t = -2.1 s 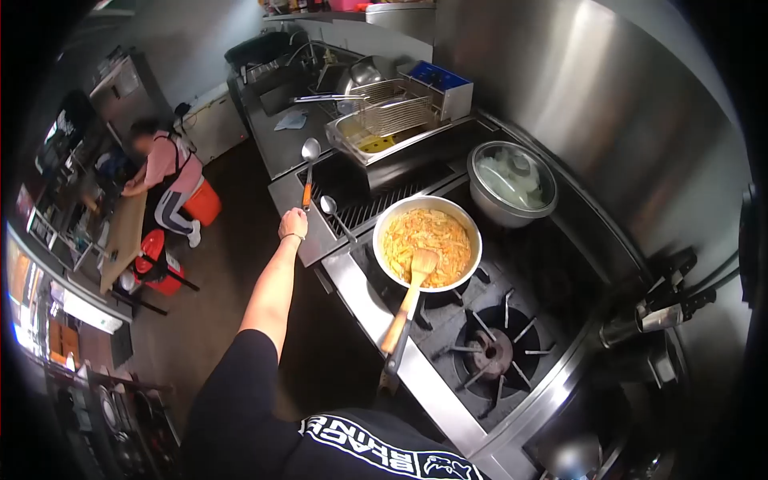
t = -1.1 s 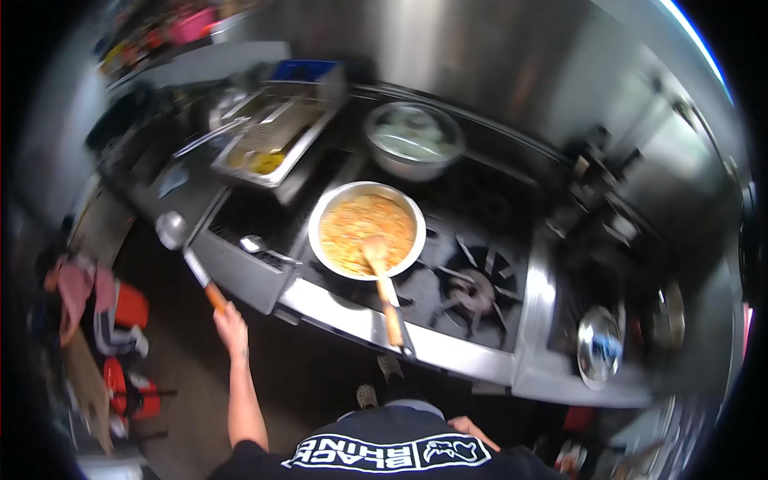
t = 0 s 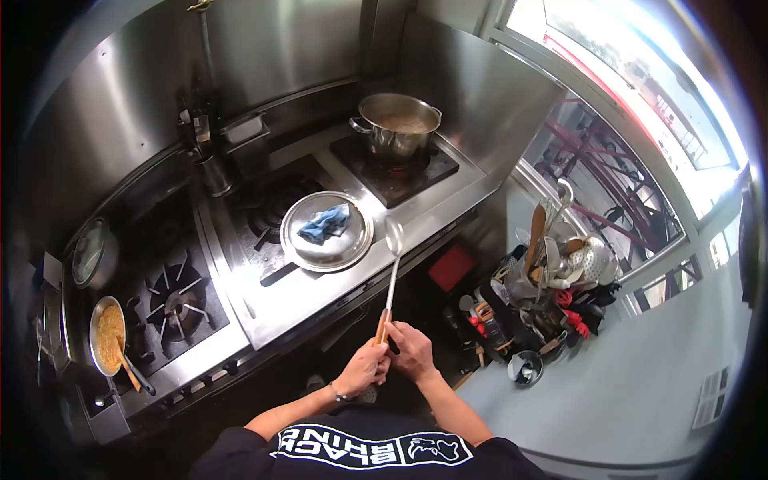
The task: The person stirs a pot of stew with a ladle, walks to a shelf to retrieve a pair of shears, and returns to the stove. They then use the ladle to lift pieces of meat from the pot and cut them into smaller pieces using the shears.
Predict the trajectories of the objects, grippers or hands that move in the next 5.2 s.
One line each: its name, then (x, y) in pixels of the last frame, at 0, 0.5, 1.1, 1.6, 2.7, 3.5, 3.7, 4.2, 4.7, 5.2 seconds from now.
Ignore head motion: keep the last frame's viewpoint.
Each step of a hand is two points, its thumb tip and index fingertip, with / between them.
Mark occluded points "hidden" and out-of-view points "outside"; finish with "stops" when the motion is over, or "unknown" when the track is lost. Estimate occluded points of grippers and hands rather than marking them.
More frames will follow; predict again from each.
long steel ladle spoon with wooden handle: (391, 286) (425, 164) (431, 109) (435, 101) (428, 97) (434, 106) stops
left hand: (384, 344)/(387, 349) (419, 266)/(428, 255) (375, 235)/(375, 230) (384, 206)/(380, 203) (371, 186)/(365, 183) (368, 168)/(363, 168) (370, 164)/(365, 165) (370, 159)/(367, 158) (395, 124)/(390, 120) (395, 126)/(391, 125)
right hand: (382, 341)/(385, 321) (426, 207)/(429, 202) (438, 112)/(435, 106) (444, 101)/(442, 107) (433, 103)/(430, 106) (451, 105)/(447, 110) (454, 102)/(450, 109) (457, 100)/(452, 107) (462, 102)/(456, 109) (462, 104)/(456, 111)

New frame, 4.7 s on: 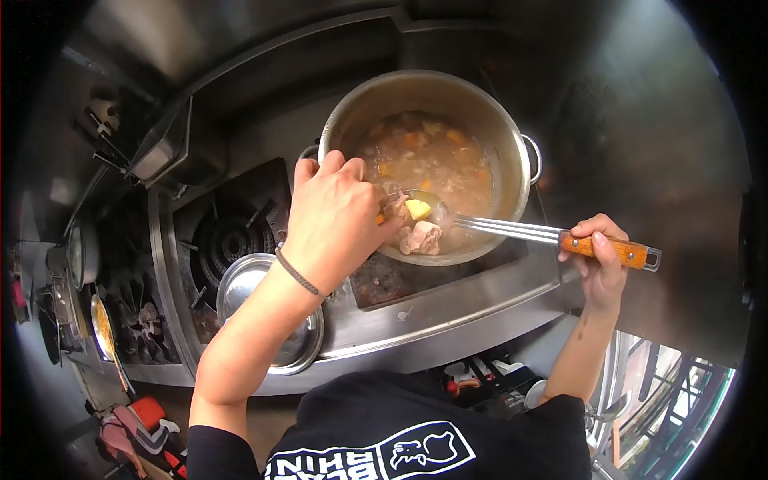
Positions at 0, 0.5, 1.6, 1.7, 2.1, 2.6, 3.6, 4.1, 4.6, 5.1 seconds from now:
long steel ladle spoon with wooden handle: (522, 232) (523, 237) (522, 235) (525, 224) (508, 203) (512, 203) (516, 225) (499, 188) (491, 205) (496, 184)
left hand: (387, 220)/(378, 202) (391, 215)/(385, 205) (287, 402)/(288, 405) (286, 411)/(287, 415) (287, 431)/(289, 433) (284, 426)/(287, 427) (290, 424)/(292, 424) (288, 413)/(289, 415) stops
right hand: (601, 236)/(576, 232) (598, 239)/(572, 236) (561, 256)/(552, 247) (566, 239)/(555, 233) (543, 183)/(537, 196) (564, 169)/(553, 183) (588, 201)/(572, 213) (552, 191)/(539, 192) (551, 196)/(536, 202) (562, 195)/(548, 194)

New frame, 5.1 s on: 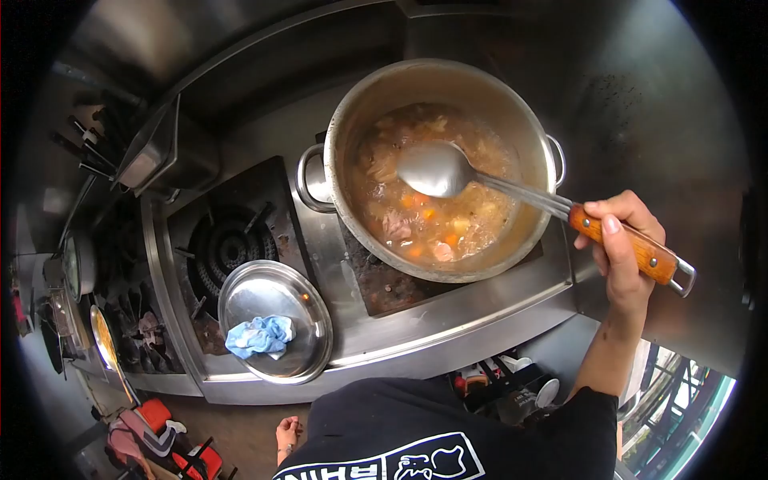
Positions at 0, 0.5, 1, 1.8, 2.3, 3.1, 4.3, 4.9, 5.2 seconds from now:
long steel ladle spoon with wooden handle: (535, 199) (485, 137) (447, 126) (524, 198) (538, 206) (472, 233) (428, 246) (488, 171) (437, 174)
right hand: (607, 217)/(589, 213) (517, 106)/(525, 131) (463, 95)/(470, 122) (599, 186)/(581, 195) (614, 251)/(600, 226) (502, 288)/(499, 272) (439, 259)/(448, 250) (543, 196)/(535, 188) (469, 182)/(465, 184)

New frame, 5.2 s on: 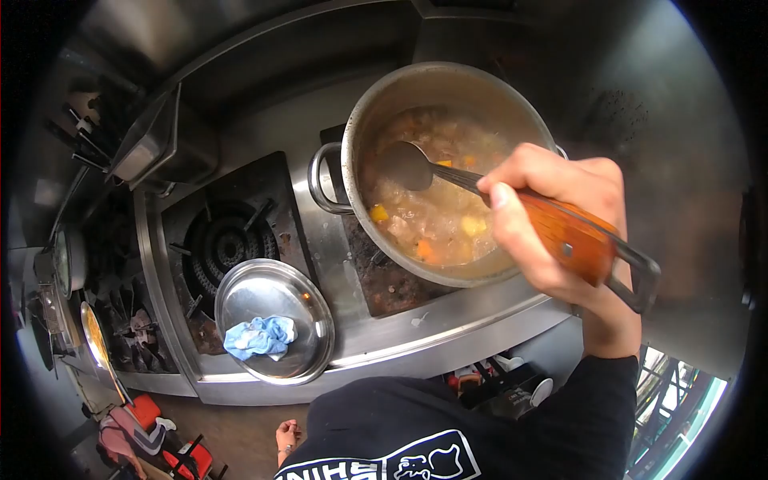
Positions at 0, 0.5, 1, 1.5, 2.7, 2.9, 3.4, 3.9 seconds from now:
long steel ladle spoon with wooden handle: (480, 187) (430, 207) (518, 174) (500, 175) (551, 176) (565, 195) (578, 208) (503, 254)
right hand: (512, 197)/(505, 199) (425, 204)/(439, 203) (586, 147)/(568, 161) (526, 167)/(524, 173) (567, 219)/(570, 203) (581, 214)/(581, 208) (620, 203)/(609, 210) (552, 313)/(543, 299)

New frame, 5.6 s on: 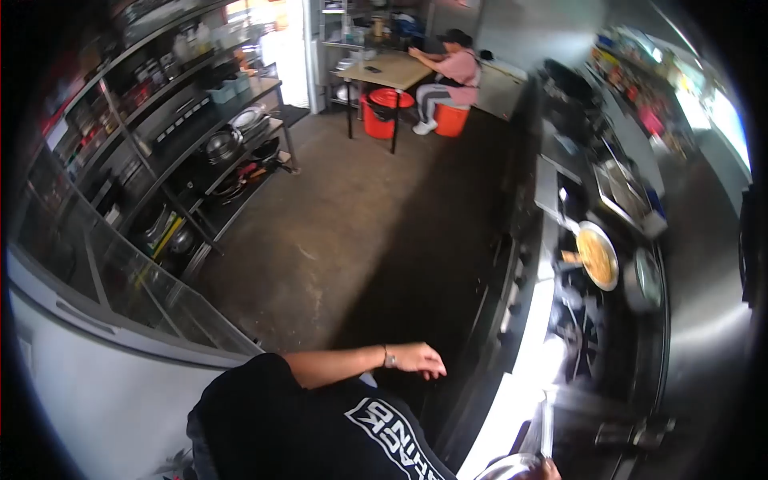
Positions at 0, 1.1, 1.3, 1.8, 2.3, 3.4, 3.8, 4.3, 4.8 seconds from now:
long steel ladle spoon with wooden handle: (547, 432) (214, 221) (223, 242) (256, 229) (299, 191) (314, 187) (304, 184) (302, 179) (304, 186)
left hand: (441, 367)/(444, 373) (229, 222)/(232, 230) (241, 244)/(241, 250) (273, 215)/(276, 222) (300, 187)/(305, 188) (319, 183)/(323, 181) (311, 179)/(316, 176) (309, 173)/(314, 171) (312, 179)/(318, 177)
right hand: (552, 470)/(547, 465) (284, 125)/(284, 127) (267, 100)/(267, 102) (229, 61)/(228, 61) (221, 77)/(219, 77) (210, 78)/(209, 81) (209, 82)/(209, 84) (212, 77)/(212, 79) (215, 79)/(214, 81)

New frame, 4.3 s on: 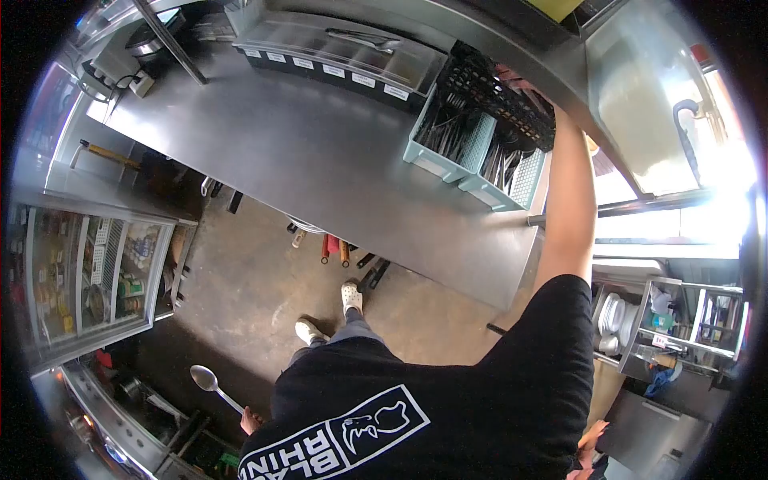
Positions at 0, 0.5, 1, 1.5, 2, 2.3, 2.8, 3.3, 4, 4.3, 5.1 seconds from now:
right hand: (517, 68)/(516, 68) (516, 78)/(515, 77) (520, 86)/(518, 84) (510, 92)/(505, 84) (519, 81)/(517, 76) (528, 87)/(525, 81) (529, 92)/(525, 84) (529, 98)/(522, 86) (532, 98)/(528, 82) (529, 97)/(525, 81) (511, 89)/(508, 75)

